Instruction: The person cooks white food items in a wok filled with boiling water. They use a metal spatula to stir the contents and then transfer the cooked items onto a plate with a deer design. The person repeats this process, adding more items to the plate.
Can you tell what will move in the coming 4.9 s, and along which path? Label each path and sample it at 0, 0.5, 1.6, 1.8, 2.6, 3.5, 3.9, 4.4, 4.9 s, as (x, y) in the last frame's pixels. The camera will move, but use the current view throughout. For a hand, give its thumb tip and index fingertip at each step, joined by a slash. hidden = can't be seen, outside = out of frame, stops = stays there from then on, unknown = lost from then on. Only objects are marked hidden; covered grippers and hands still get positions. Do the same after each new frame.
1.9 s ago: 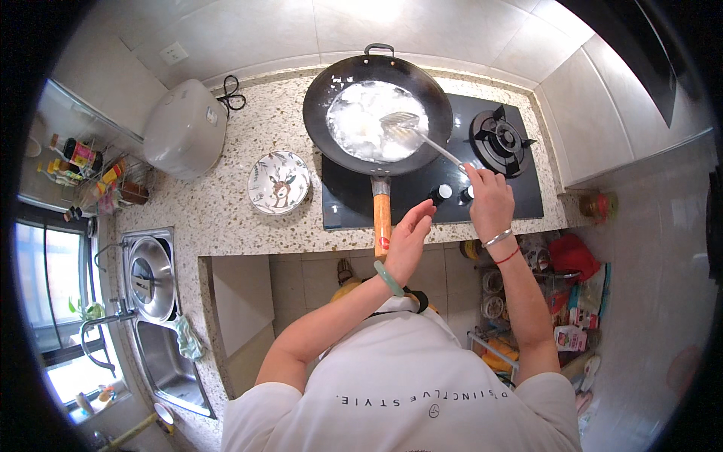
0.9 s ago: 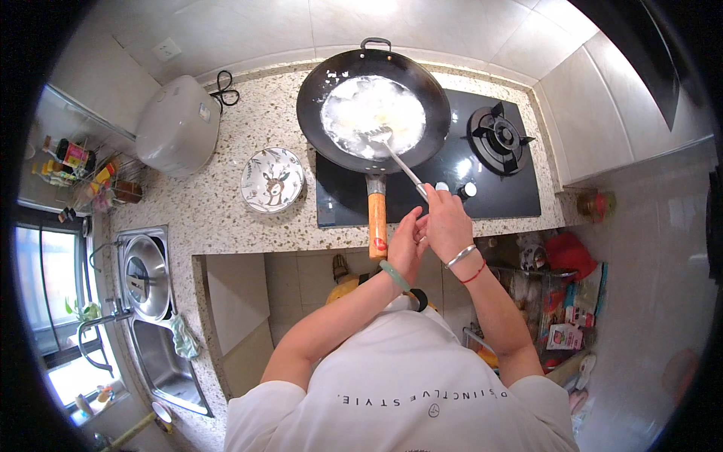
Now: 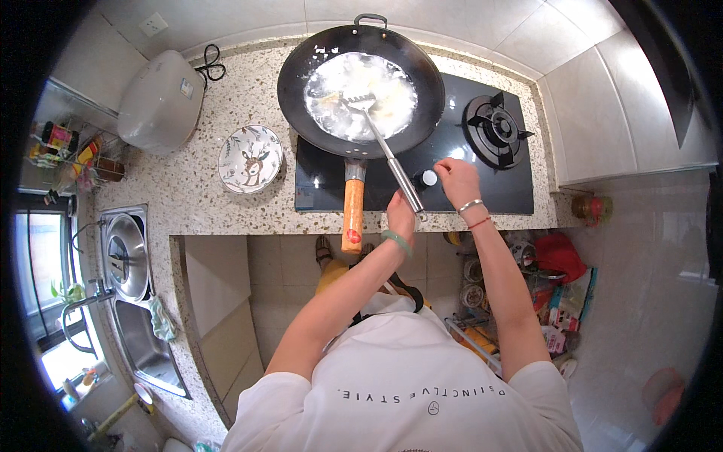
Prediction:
left hand: (408, 189)/(411, 183) (422, 186)/(421, 175) (420, 187)/(422, 175) (420, 186)/(420, 175) (422, 181)/(422, 172) (417, 187)/(410, 176) (416, 204)/(419, 198) (441, 199)/(441, 180) (363, 171)/(364, 151)
right hand: (437, 165)/(438, 166) (424, 171)/(437, 175) (425, 177)/(435, 174) (424, 181)/(434, 175) (421, 179)/(436, 178) (432, 174)/(435, 181) (429, 178)/(421, 183) (469, 173)/(450, 167) (414, 160)/(400, 175)

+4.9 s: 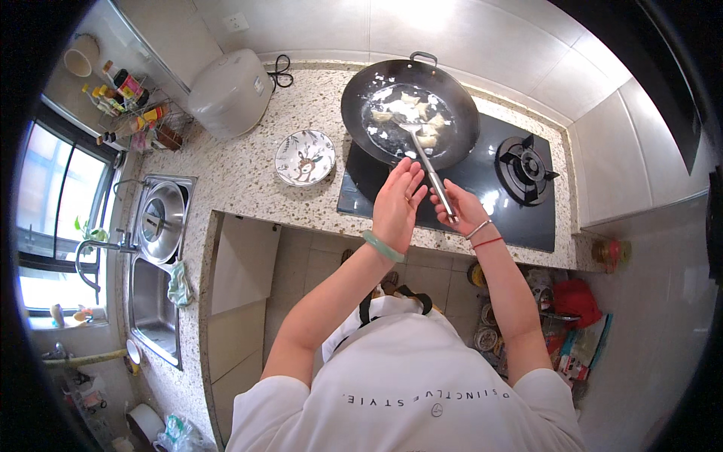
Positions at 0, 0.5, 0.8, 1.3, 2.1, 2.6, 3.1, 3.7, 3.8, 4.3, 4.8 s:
slotted metal spatula: (427, 165) (438, 140) (438, 142) (408, 138) (387, 130) (376, 124) (388, 124) (414, 118) (425, 119) (470, 132) (474, 146)
white plate with deer design: (305, 157) (305, 157) (305, 157) (305, 157) (305, 157) (307, 160) (316, 164) (309, 139) (320, 136) (351, 135) (353, 137)
left hand: (405, 172)/(408, 161) (369, 146)/(375, 140) (370, 141)/(378, 137) (350, 150)/(357, 143) (310, 159)/(313, 153) (283, 163)/(278, 160) (298, 176)/(294, 170) (281, 157)/(276, 148) (289, 154)/(286, 145) (321, 145)/(315, 138) (324, 146)/(317, 140)
right hand: (448, 179)/(435, 190) (456, 186)/(456, 191) (456, 183)/(465, 175) (417, 164)/(404, 171) (342, 174)/(347, 164) (327, 163)/(329, 148) (338, 158)/(341, 145) (367, 147)/(370, 138) (387, 148)/(387, 145) (496, 167)/(505, 166) (500, 166)/(508, 166)

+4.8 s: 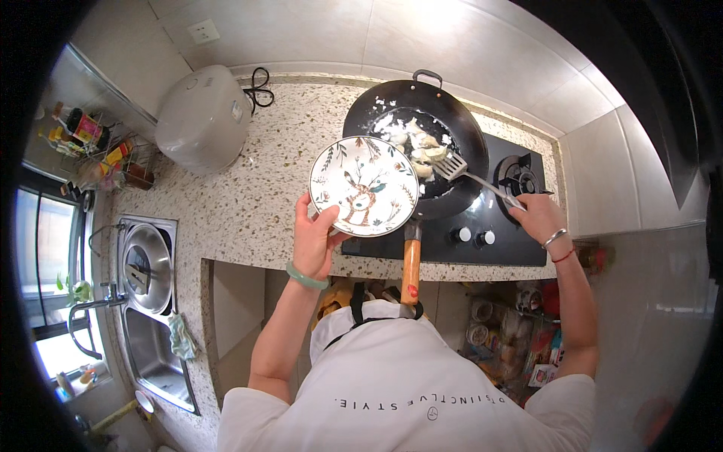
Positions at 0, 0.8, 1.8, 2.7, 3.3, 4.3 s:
slotted metal spatula: (483, 183) (441, 162) (468, 184) (434, 198) (441, 185) (472, 188)
white plate with deer design: (364, 186) (372, 187) (359, 190) (351, 192) (354, 190) (405, 163)
left hand: (336, 206)/(322, 190) (346, 204)/(331, 190) (331, 209)/(317, 195) (324, 210)/(309, 196) (326, 205)/(314, 195) (383, 172)/(367, 161)
right hand: (512, 209)/(518, 207) (463, 194)/(467, 188) (496, 218)/(502, 211) (460, 231)/(466, 226) (468, 227)/(474, 222) (512, 241)/(520, 224)

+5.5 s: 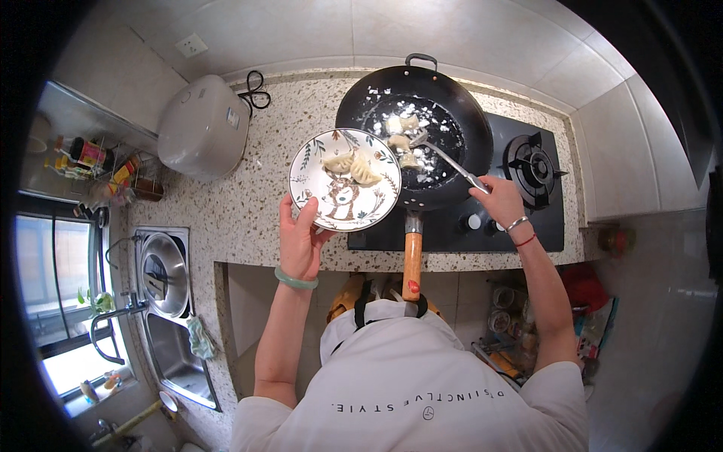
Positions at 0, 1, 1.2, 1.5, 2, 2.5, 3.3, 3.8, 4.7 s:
slotted metal spatula: (447, 159) (463, 147) (467, 151) (459, 184) (485, 149) (492, 161) (442, 171) (450, 162) (464, 185)
white plate with deer design: (345, 180) (361, 170) (380, 160) (389, 154) (377, 152) (329, 153) (339, 162) (347, 163) (340, 168)
pleated dumpling: (338, 164) hidden hidden hidden hidden (318, 140) (328, 148) (338, 150) (330, 155)
pleated dumpling: (364, 172) (383, 165) (401, 155) (401, 152) (401, 148) (347, 140) (357, 147) (366, 150) (359, 154)
white poached egg: (394, 124) (392, 99) (387, 105) (360, 125) (330, 149) (310, 165) (319, 172) (328, 174) (321, 178)
pleated dumpling: (410, 123) (417, 102) (413, 108) (390, 123) (359, 144) (335, 162) (351, 173) (361, 176) (355, 180)
left hand: (312, 199)/(307, 189) (333, 180)/(325, 173) (353, 168)/(345, 161) (362, 164)/(352, 157) (342, 169)/(337, 161) (298, 176)/(293, 165) (306, 181)/(300, 174) (313, 181)/(310, 174) (305, 187)/(302, 179)
right hand: (473, 191)/(478, 182) (505, 195)/(508, 182) (524, 209)/(526, 192) (512, 232)/(516, 209) (529, 205)/(535, 188) (526, 204)/(532, 192) (473, 208)/(479, 199) (483, 207)/(489, 198) (499, 215)/(505, 207)

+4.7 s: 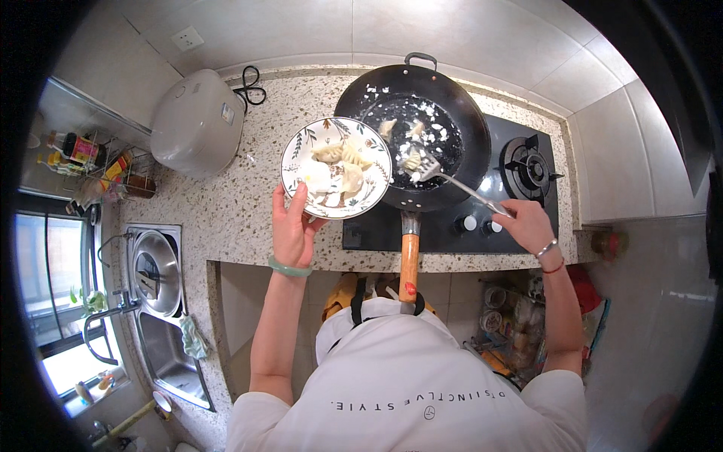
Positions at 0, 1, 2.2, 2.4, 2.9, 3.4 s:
slotted metal spatula: (461, 186) (449, 167) (463, 144) (462, 166) (496, 154) (466, 152)
white plate with deer design: (337, 167) (344, 172) (369, 155) (382, 149) (358, 153) (345, 160)
pleated dumpling: (328, 154) (336, 157) (362, 140) (371, 134) (350, 137) (337, 145)
pleated dumpling: (357, 154) (366, 159) (389, 143) (386, 142) (381, 139) (366, 145)
white poached egg: (317, 177) (322, 180) (348, 160) (359, 153) (336, 159) (324, 167)
pleated dumpling: (351, 180) (358, 184) (383, 167) (395, 163) (377, 164) (364, 170)
pleated dumpling: hidden (392, 123) (399, 93) (391, 124) (360, 166) (346, 171)
left hand: (301, 186)/(298, 178) (310, 187)/(306, 179) (338, 165)/(334, 159) (350, 159)/(345, 153) (325, 167)/(322, 162) (310, 177)/(308, 171)
right hand: (496, 217)/(502, 209) (478, 207)/(484, 202) (511, 206)/(516, 191) (513, 224)/(519, 203) (528, 202)/(535, 188) (497, 189)/(502, 178)

